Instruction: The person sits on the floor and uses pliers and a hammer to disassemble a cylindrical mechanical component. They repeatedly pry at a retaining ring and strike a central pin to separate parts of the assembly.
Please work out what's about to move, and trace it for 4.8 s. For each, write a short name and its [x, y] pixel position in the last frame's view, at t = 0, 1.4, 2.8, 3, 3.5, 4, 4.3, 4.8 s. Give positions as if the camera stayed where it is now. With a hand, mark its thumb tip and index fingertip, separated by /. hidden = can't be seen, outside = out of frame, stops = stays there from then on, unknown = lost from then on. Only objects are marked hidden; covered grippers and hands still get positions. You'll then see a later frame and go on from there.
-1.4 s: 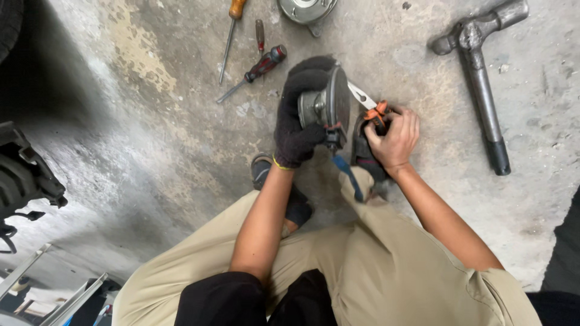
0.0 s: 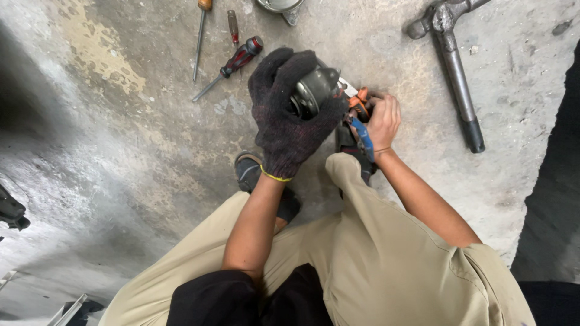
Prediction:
round metal motor with blue cable: [315, 91] [305, 99] [328, 99] [330, 97] [329, 99] [329, 99] [329, 99] [336, 103]
ball-peen hammer: [450, 54] [440, 84] [453, 58] [459, 50] [460, 49] [463, 57] [465, 63] [462, 60]
orange-handled needle-nose pliers: [359, 98] [424, 98] stops
left hand: [337, 103]/[307, 62] [312, 78]/[299, 62] [322, 96]/[310, 82] [322, 97]/[307, 85] [207, 28]/[190, 6] outside [292, 130]/[296, 81] [328, 119]/[343, 82]
right hand: [350, 107]/[370, 102] [453, 91]/[471, 88] [460, 82]/[473, 76] [461, 83]/[474, 79] [459, 95]/[470, 91] [460, 99]/[471, 93] [462, 99]/[470, 91] [464, 92]/[474, 83]

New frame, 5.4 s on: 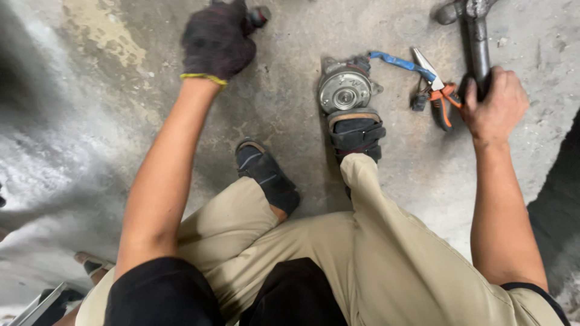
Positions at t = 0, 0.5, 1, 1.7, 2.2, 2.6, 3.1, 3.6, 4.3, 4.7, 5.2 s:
ball-peen hammer: [478, 41] [476, 35] [478, 38] [485, 36] [563, 84] [525, 122] [482, 119] [501, 128] [535, 100] [530, 105] [524, 100]
red and black handled screwdriver: [246, 24] [363, 3] [340, 29] [338, 68] [362, 59] [374, 44] [372, 53] [365, 50] [335, 14] [336, 38] [339, 38]
left hand: [245, 32]/[243, 19] [400, 11]/outside [377, 30]/[378, 13] [379, 63]/[377, 46] [395, 65]/[387, 49] [397, 75]/[393, 49] [389, 86]/[394, 44] [382, 83]/[382, 51] [357, 39]/[357, 13] [371, 56]/[371, 46] [375, 56]/[378, 47]
right hand: [475, 90]/[489, 80] [473, 60]/[484, 57] [473, 57]/[485, 53] [484, 56]/[497, 47] [502, 138]/[535, 121] [484, 156]/[536, 114] [465, 163]/[503, 122] [479, 170]/[506, 111] [503, 161]/[533, 127] [494, 160]/[520, 129] [493, 154]/[515, 122]

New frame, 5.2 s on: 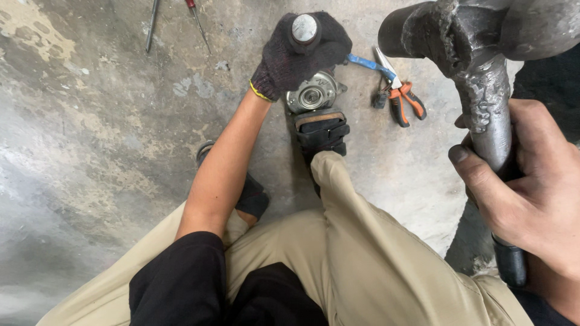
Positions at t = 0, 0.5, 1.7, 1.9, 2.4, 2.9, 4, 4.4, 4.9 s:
ball-peen hammer: [485, 100] [470, 102] [483, 103] [439, 102] [413, 107] [418, 120] [477, 89] [447, 73] [453, 106]
red and black handled screwdriver: [304, 34] [336, 39] [341, 61] [330, 60] [319, 53] hidden [293, 39] [288, 47] [330, 51]
left hand: [341, 54]/[344, 44] [359, 67]/[359, 54] [354, 77]/[351, 53] [349, 83]/[350, 58] [345, 84]/[342, 63] [334, 79]/[334, 41] [329, 67]/[335, 61] [330, 63]/[337, 65] [354, 76]/[350, 62]
right hand: [459, 150]/[477, 120] [456, 155]/[476, 111] [460, 138]/[485, 78] [439, 149]/[460, 84] [417, 152]/[433, 83] [421, 162]/[434, 89] [469, 139]/[481, 91] [443, 119]/[460, 79] [444, 148]/[463, 89]

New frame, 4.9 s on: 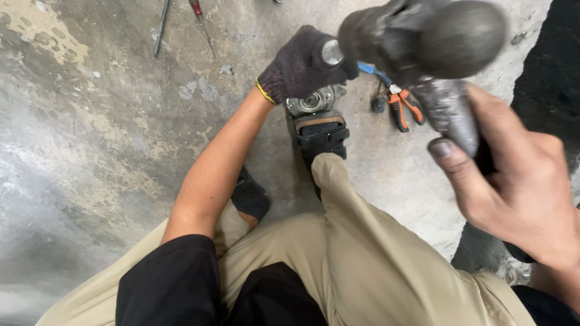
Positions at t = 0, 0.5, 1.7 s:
ball-peen hammer: [444, 101] [433, 86] [436, 36]
red and black handled screwdriver: [329, 54] [295, 35] [187, 38]
left hand: [352, 77]/[349, 65] [331, 63]/[332, 47] [313, 80]/[302, 50]
right hand: [436, 142]/[453, 84] [434, 129]/[451, 87] [394, 109]/[431, 92]

